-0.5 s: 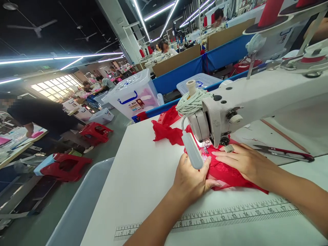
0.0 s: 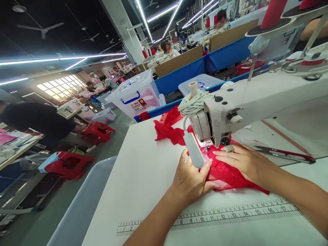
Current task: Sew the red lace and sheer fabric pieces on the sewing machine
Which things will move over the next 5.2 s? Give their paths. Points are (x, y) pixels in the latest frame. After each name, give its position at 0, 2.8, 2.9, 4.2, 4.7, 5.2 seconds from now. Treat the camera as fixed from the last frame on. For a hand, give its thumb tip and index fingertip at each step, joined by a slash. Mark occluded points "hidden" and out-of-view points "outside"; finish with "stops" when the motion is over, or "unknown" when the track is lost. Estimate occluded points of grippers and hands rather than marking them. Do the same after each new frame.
red lace fabric piece: (226, 173) (222, 152) (222, 152) (227, 173) (227, 172) (224, 169)
left hand: (224, 188)/(211, 161) (225, 172)/(207, 166) (224, 168)/(207, 166) (231, 201)/(214, 167) (235, 203)/(216, 168) (229, 195)/(213, 162)
right hand: (236, 160)/(215, 158) (236, 150)/(228, 148) (237, 150)/(229, 148) (227, 159)/(234, 169) (228, 158)/(233, 168) (229, 156)/(231, 165)

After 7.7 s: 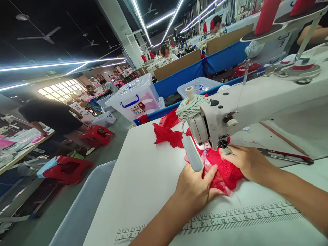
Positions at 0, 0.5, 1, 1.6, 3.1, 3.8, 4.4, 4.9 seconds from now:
red lace fabric piece: (223, 172) (222, 171) (221, 170) (213, 159) (218, 169) stops
left hand: (227, 193)/(214, 166) (223, 191)/(213, 165) (222, 187)/(211, 164) (205, 169)/(209, 161) (205, 172)/(211, 178) (238, 212)/(215, 172) (235, 209)/(217, 170) (230, 198)/(214, 167)

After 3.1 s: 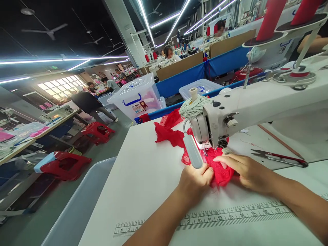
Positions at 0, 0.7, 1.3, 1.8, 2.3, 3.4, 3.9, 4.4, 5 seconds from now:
red lace fabric piece: (217, 167) (216, 169) (216, 170) (215, 168) (215, 166) (214, 163) (211, 157) (210, 155) (211, 158)
left hand: (204, 170)/(210, 176) (234, 207)/(214, 171) (232, 205)/(216, 169) (227, 194)/(212, 166) (234, 201)/(213, 164) (231, 195)/(211, 162) (209, 168)/(210, 165) (207, 164)/(208, 165) (216, 173)/(213, 173)
right hand: (225, 168)/(216, 167) (236, 172)/(218, 170) (236, 172)/(221, 170) (233, 168)/(222, 169) (236, 169)/(223, 171) (234, 163)/(226, 168) (220, 162)/(215, 163) (220, 160)/(217, 163) (225, 163)/(222, 170)

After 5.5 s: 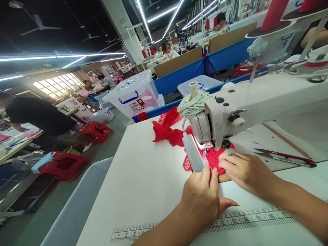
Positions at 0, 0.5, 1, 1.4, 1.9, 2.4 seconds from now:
red lace fabric piece: (213, 159) (211, 157) (211, 154) (211, 154) stops
left hand: (243, 211)/(216, 169) (238, 203)/(213, 165) (236, 197)/(211, 159) (242, 203)/(214, 160) (237, 199)/(212, 159) (234, 192)/(209, 156)
right hand: (229, 164)/(226, 172) (229, 161)/(226, 169) (231, 157)/(223, 161) (228, 164)/(216, 166) (231, 164)/(221, 169) (228, 161)/(226, 171)

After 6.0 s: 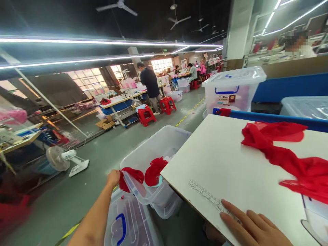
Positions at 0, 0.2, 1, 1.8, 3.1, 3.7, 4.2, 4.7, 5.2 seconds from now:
red sheer fabric strip: (130, 178) (126, 165) outside outside outside outside outside outside outside
left hand: (127, 163)/(123, 162) (125, 149)/(127, 152) outside/(326, 237) outside outside outside (301, 174)/(297, 176) (312, 181)/(313, 184) (281, 171)/(290, 174)

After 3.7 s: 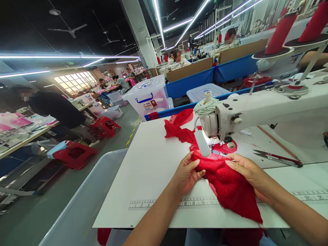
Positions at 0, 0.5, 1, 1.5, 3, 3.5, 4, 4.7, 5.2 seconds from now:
red sheer fabric strip: (228, 183) (224, 172) (226, 167) (224, 169) (225, 162) (225, 162) (225, 163) (234, 186) (231, 188)
left hand: (204, 160)/(201, 154) (184, 148)/(184, 150) (188, 149)/(188, 151) (180, 151)/(181, 151) (184, 150)/(189, 151) (186, 150)/(189, 151) (184, 152)/(188, 152) (178, 154)/(170, 148) (204, 172)/(206, 179)
right hand: (223, 160)/(222, 164) (228, 162)/(221, 166) (226, 156)/(223, 155) (228, 158)/(233, 161) unknown

